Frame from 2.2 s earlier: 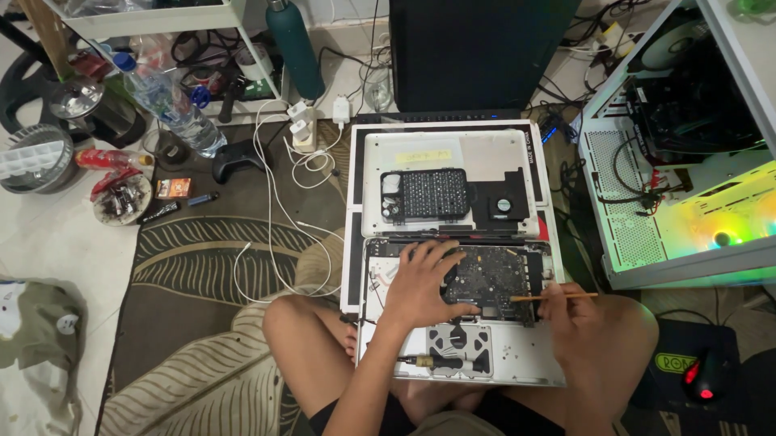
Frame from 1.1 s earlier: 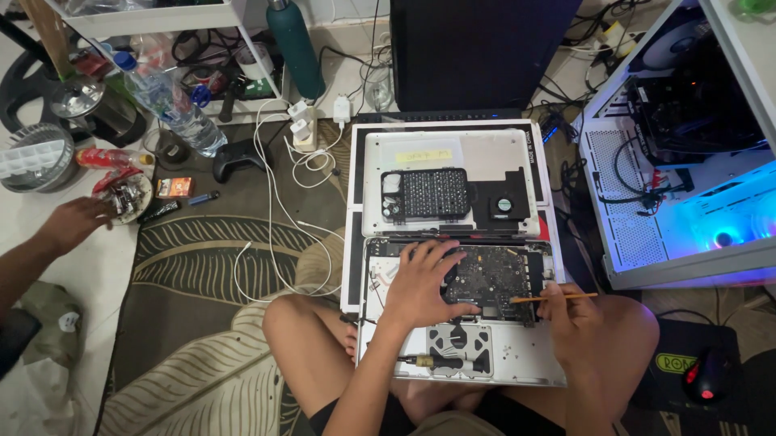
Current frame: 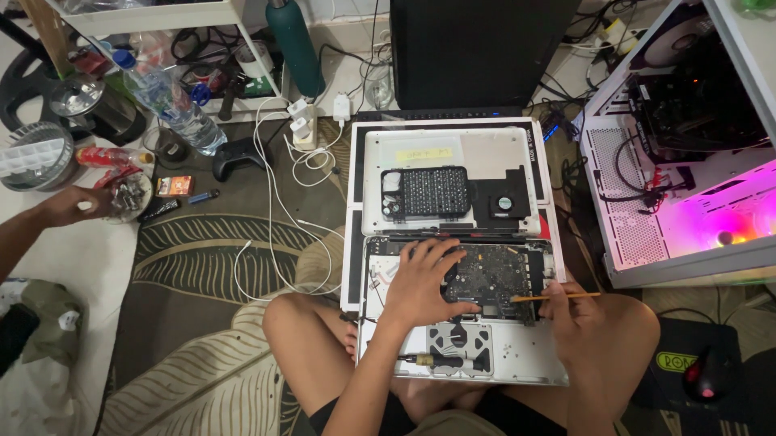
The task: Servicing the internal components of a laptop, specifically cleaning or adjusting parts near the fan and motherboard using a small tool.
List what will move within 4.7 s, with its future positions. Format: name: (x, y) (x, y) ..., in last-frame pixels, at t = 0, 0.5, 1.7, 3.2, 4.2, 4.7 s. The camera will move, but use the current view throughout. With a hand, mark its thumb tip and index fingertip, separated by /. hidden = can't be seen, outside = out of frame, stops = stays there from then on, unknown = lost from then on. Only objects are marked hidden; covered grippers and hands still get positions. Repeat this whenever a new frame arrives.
small orange-handled brush: (554, 297) (554, 297) (558, 294) (534, 297) stops
right hand: (555, 288)/(546, 294) (555, 288)/(544, 295) (556, 287)/(545, 292) (528, 295)/(521, 301) stops

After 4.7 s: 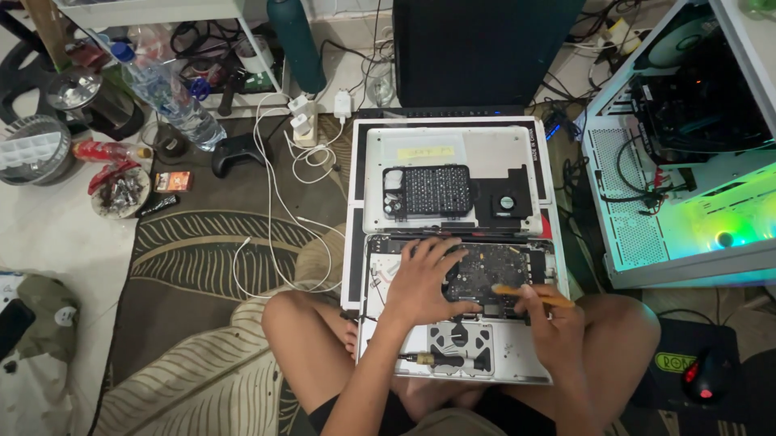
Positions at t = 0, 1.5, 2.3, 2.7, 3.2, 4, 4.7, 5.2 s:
small orange-handled brush: (533, 296) (533, 302) (532, 301) (533, 301) (539, 300) (517, 327) (484, 320) (470, 307)
left hand: (479, 312)/(463, 251) (479, 311)/(463, 250) (477, 310)/(462, 251) (477, 310)/(462, 251) (474, 298)/(466, 266) (458, 336)/(449, 304) (433, 304)/(438, 281) (431, 292)/(425, 292)
right hand: (527, 294)/(520, 303) (529, 293)/(521, 302) (529, 292)/(520, 299) (529, 292)/(521, 299) (535, 289)/(524, 300) (507, 335)/(508, 323) (469, 324)/(467, 320) (460, 312)/(457, 304)

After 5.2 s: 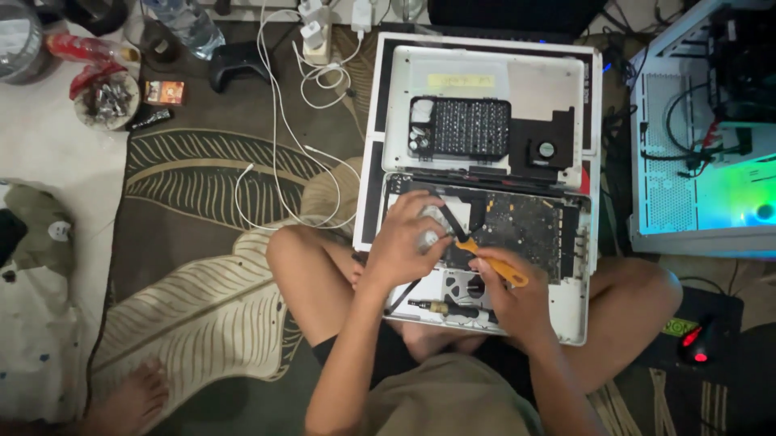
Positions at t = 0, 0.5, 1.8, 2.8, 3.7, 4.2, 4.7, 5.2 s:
small orange-handled brush: (490, 259) (489, 271) (516, 264) (528, 240) (517, 202) (481, 191) (532, 196) (531, 224)
left hand: (448, 240)/(441, 240) (451, 239)/(443, 239) (451, 250)/(458, 224) (453, 245)/(466, 230) (459, 249)/(460, 230) (461, 249)/(464, 229) stops
right hand: (478, 264)/(475, 255) (481, 274)/(478, 268) (510, 258)/(503, 264) (517, 232)/(513, 248) (507, 195)/(502, 211) (468, 194)/(463, 188) (517, 192)/(510, 196) (517, 224)/(514, 222)

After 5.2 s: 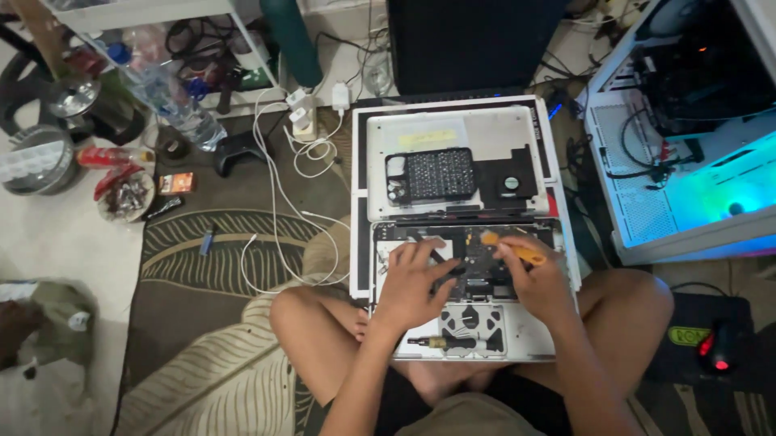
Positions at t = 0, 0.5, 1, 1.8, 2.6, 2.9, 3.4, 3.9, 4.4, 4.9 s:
small orange-handled brush: (512, 248) (597, 265) (637, 274) (648, 297) (643, 306) (643, 307) (588, 284) (594, 279) (581, 261) (551, 266)
left hand: (454, 282)/(456, 265) (465, 279)/(457, 236) (460, 276)/(452, 231) (462, 274)/(451, 232) (463, 276)/(452, 237) (462, 275)/(452, 236) (469, 277)/(457, 239) stops
right hand: (499, 250)/(497, 249) (601, 262)/(578, 271) (666, 270)/(637, 270) (672, 298)/(651, 294) (663, 301)/(643, 300) (663, 307)/(641, 300) (580, 273)/(571, 283) (588, 267)/(584, 282) (577, 248)/(585, 267) (539, 260)/(534, 275)

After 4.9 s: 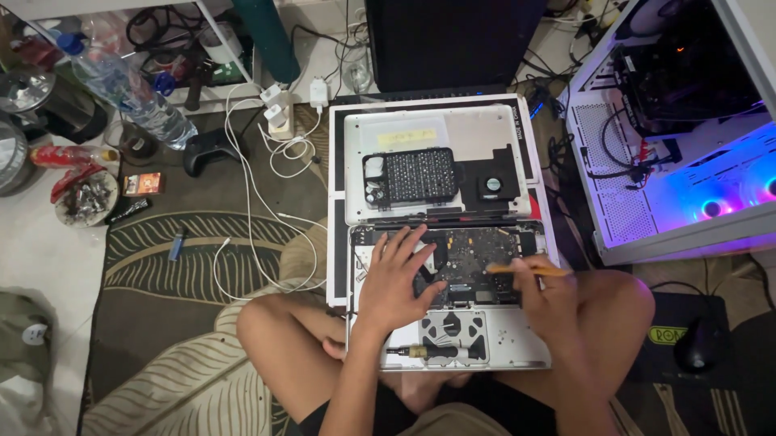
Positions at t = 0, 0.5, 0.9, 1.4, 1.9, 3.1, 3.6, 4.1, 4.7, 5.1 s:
small orange-handled brush: (529, 270) (497, 280) (481, 278) (476, 277) (472, 278) (488, 281) (499, 277) (504, 274) (505, 278) (490, 259)
left hand: (445, 285)/(433, 248) (443, 283)/(432, 246) (444, 284)/(433, 247) (434, 279)/(433, 248) (418, 276)/(434, 248) stops
right hand: (517, 264)/(513, 279) (488, 272)/(484, 292) (470, 279)/(468, 292) (466, 278)/(464, 292) (460, 282)/(457, 288) (477, 280)/(476, 304) (489, 274)/(486, 299) (495, 272)/(488, 287) (496, 269)/(489, 286) (481, 257)/(478, 273)

